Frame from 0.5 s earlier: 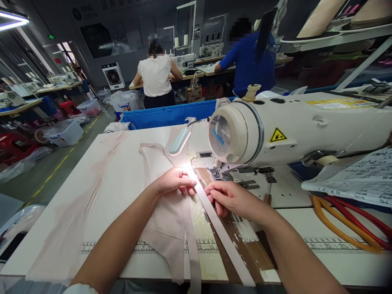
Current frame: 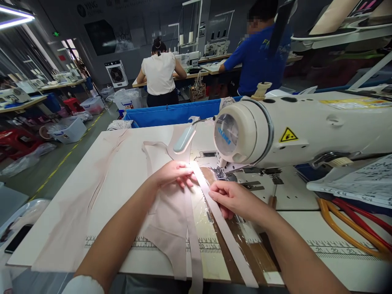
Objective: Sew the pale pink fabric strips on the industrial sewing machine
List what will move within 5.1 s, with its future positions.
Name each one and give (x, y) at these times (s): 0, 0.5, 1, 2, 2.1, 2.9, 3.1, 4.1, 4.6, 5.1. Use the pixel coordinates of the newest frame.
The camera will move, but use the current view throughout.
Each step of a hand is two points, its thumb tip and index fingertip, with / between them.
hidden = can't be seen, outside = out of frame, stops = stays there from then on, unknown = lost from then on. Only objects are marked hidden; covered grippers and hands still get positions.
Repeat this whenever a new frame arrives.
long pale pink fabric strip: (213, 206) (217, 199) (216, 202) (200, 211) (198, 208) (202, 189) (204, 184) (201, 188) (201, 188) (206, 188)
pale pink fabric garment panel: (170, 214) (171, 211) (171, 211) (185, 221) (188, 218) (194, 205) (196, 204) (198, 206) (198, 206) (195, 209)
left hand: (195, 171)/(193, 176) (175, 166)/(175, 167) (178, 167)/(177, 170) (207, 173)/(208, 170) (205, 169)/(206, 164) (207, 166)/(205, 168) (207, 165)/(204, 166) (204, 164)/(201, 163) (203, 164)/(200, 161) (194, 171)/(191, 173)
right hand: (208, 195)/(215, 201) (217, 196)/(219, 195) (215, 197)/(219, 196) (202, 207)/(202, 210) (202, 206)/(203, 209) (207, 194)/(207, 196) (209, 193)/(210, 195) (213, 193)/(212, 196) (212, 194)/(211, 196) (210, 190)/(213, 193)

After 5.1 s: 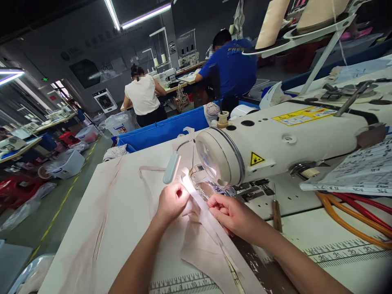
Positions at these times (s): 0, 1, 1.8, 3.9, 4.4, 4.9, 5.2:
long pale pink fabric strip: (205, 211) (205, 210) (209, 219) (199, 220) (197, 207) (198, 211) (198, 211)
pale pink fabric garment panel: (199, 238) (203, 247) (204, 256) (200, 253) stops
left hand: (190, 194)/(187, 197) (200, 190)/(201, 189) (196, 188)/(196, 185) (191, 198)/(190, 205) (181, 178)/(184, 182) (187, 186)/(188, 182) (187, 185)/(188, 186)
right hand: (210, 212)/(213, 214) (210, 214)/(220, 217) (216, 224)/(217, 227) unknown

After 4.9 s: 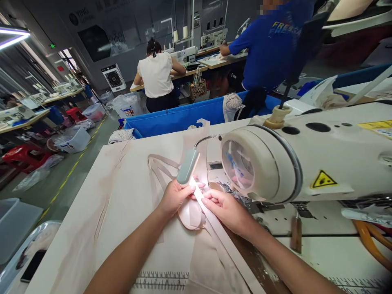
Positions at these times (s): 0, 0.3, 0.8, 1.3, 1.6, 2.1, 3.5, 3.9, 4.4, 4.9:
long pale pink fabric strip: (208, 214) (208, 214) (208, 219) (212, 224) (213, 225) (212, 225) (227, 240) (226, 239) (221, 234) (211, 224)
pale pink fabric garment panel: (205, 253) (205, 253) (205, 253) (205, 253) (205, 253) (205, 253) (207, 259) (207, 261) (206, 260) (203, 260)
left hand: (199, 186)/(199, 181) (199, 185)/(199, 185) (202, 192)/(202, 191) (202, 198)/(198, 205) (204, 198)/(201, 203) (203, 196)/(203, 199) (196, 232)/(201, 230) (198, 235)/(205, 237) (203, 200)/(205, 203) (190, 182)/(190, 190)
right hand: (201, 198)/(206, 206) (202, 202)/(208, 212) (204, 210)/(210, 213) (211, 220)/(217, 219) (212, 219)/(220, 219) (215, 222)/(216, 222) (220, 221)/(236, 228) (219, 218)/(237, 230) (210, 204)/(227, 216) (201, 200)/(214, 214)

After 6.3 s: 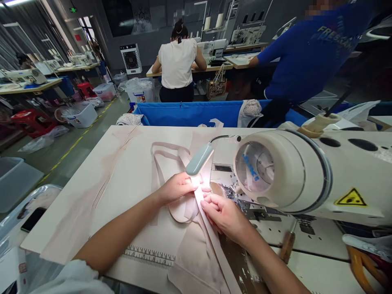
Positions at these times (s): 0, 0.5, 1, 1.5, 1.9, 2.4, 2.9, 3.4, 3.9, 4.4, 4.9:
long pale pink fabric strip: (204, 212) (204, 215) (204, 214) (205, 213) (206, 209) (203, 207) (202, 207) (195, 201) (195, 207) stops
left hand: (203, 187)/(205, 186) (205, 189)/(206, 187) (206, 189)/(206, 191) (206, 185)/(207, 191) (216, 203)/(210, 213) (215, 211)/(207, 206) (214, 214)/(207, 206) (206, 204)/(199, 197) (194, 191)/(194, 195) stops
right hand: (201, 202)/(211, 213) (201, 202)/(213, 215) (202, 201)/(215, 218) (210, 192)/(208, 197) (213, 189)/(199, 179) (214, 186)/(206, 170) (213, 189)/(204, 172) (206, 192)/(205, 195) (200, 202)/(209, 218) (200, 203)/(205, 219) (198, 203)/(197, 211)

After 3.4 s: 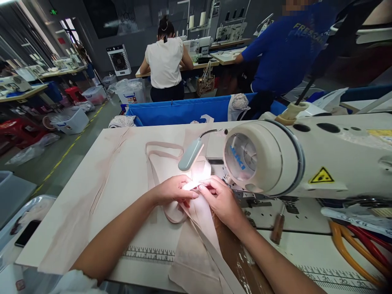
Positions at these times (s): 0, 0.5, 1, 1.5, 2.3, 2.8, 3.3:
long pale pink fabric strip: (191, 196) (192, 201) (192, 202) (191, 202) (189, 205) (190, 206) (189, 202)
left hand: (201, 197)/(194, 192) (189, 186)/(189, 190) (191, 186)/(191, 190) (189, 187)/(189, 190) (188, 183)/(190, 184) (191, 191)/(192, 185) (190, 191)/(190, 188)
right hand: (200, 186)/(200, 189) (196, 196)/(205, 210) (195, 197)/(202, 212) (194, 197)/(194, 205) (192, 199)/(201, 210) (195, 199)/(203, 209) (191, 195)/(198, 207)

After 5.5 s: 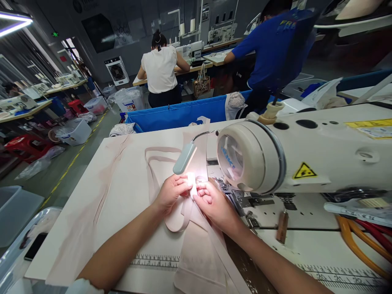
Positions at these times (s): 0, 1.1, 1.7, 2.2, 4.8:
long pale pink fabric strip: (191, 196) outside outside outside hidden
left hand: (196, 185)/(191, 180) outside unknown

